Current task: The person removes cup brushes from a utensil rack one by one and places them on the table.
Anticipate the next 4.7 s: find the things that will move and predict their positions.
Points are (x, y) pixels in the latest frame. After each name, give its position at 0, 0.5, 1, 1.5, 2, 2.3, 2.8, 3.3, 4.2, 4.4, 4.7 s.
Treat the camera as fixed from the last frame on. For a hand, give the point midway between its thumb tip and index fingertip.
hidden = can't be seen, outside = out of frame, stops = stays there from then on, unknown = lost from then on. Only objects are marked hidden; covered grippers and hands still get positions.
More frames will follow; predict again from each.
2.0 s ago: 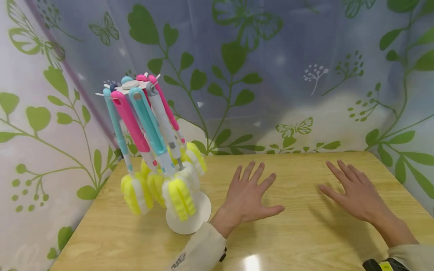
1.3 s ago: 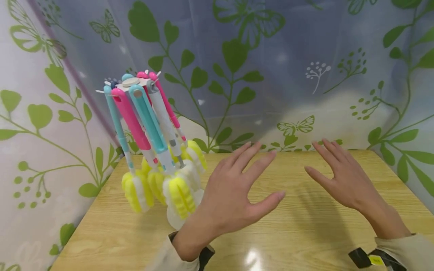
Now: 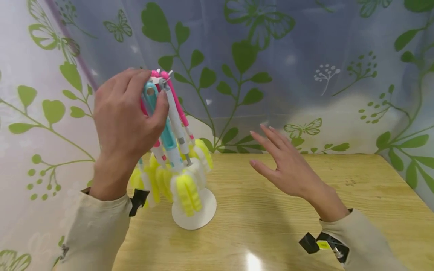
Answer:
white-handled brush with white sponge: (182, 142) (182, 142) (182, 142) (183, 142) (186, 140) (185, 141) (203, 154) (229, 167) (236, 193) (232, 199) (228, 205)
right hand: (251, 147) (235, 146) (187, 133) (181, 139) (185, 138) (185, 140) (202, 153) (229, 158) (235, 179) (231, 184) (227, 190)

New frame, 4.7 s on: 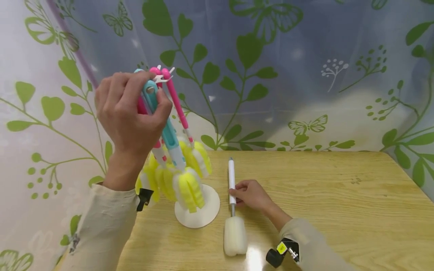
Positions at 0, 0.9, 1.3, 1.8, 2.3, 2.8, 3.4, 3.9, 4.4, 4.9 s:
white-handled brush with white sponge: (233, 204) (233, 210) (234, 210) (235, 210) (234, 211) (238, 211) stops
pink-handled brush with yellow sponge: (186, 127) (186, 127) (186, 127) (186, 127) (186, 127) (186, 127) (186, 127) (181, 135) (195, 132) (255, 160)
left hand: (158, 86) (157, 82) (157, 82) (153, 83) (147, 84) (146, 83) (155, 86) stops
right hand: (231, 189) (231, 195) (232, 195) (232, 195) (231, 195) (233, 194) (212, 139) (183, 127) (196, 123) (248, 138)

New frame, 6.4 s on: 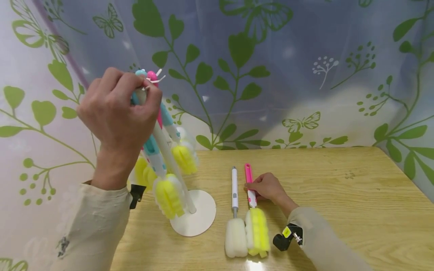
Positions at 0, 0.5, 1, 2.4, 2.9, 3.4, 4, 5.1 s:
pink-handled brush with yellow sponge: (161, 126) (161, 126) (161, 126) (161, 126) (163, 136) (163, 136) (174, 133) (174, 146)
right hand: (248, 184) (250, 182) (236, 159) (171, 139) (168, 139) (167, 139) (179, 143) (177, 141)

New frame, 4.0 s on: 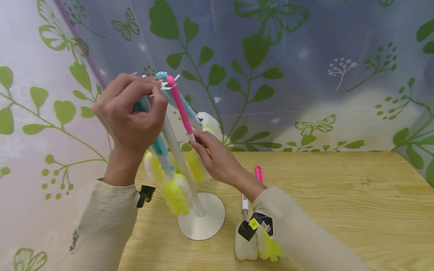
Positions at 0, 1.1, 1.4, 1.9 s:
pink-handled brush with yellow sponge: (190, 133) (191, 146) (189, 145) (230, 137)
left hand: (158, 93) (163, 90) (165, 89) (175, 88)
right hand: (191, 143) (190, 141) (188, 138) (226, 129)

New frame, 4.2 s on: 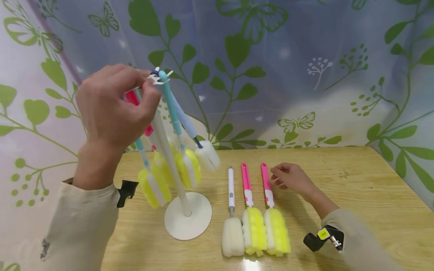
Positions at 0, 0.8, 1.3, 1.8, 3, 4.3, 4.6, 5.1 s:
teal-handled brush with yellow sponge: (178, 132) (178, 132) (175, 135) (184, 139) (298, 179) (291, 204) (291, 206) (290, 208)
left hand: (150, 92) (144, 89) (146, 91) (143, 91) (140, 93) stops
right hand: (268, 169) (182, 131) (176, 134) (185, 136) (289, 160) (282, 185) stops

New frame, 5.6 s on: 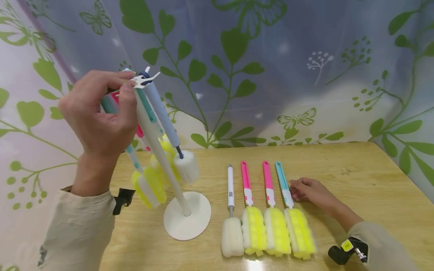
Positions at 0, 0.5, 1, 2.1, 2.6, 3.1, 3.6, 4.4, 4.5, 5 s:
blue-gray-handled brush with white sponge: (171, 133) (171, 133) (171, 133) (171, 133) (171, 133) (171, 133) (171, 133) (173, 145) (176, 144) (228, 129)
white utensil rack: (165, 162) (164, 162) (164, 162) (167, 165) (170, 171) (165, 166) (159, 168) stops
left hand: (132, 88) (134, 87) (140, 84) (142, 94) (143, 98) (133, 96) (124, 98) (125, 98) (124, 97) (144, 89)
right hand: (287, 183) (288, 179) (280, 165) (244, 154) (227, 154) (207, 138) (181, 137) (176, 136) (178, 135) (225, 122)

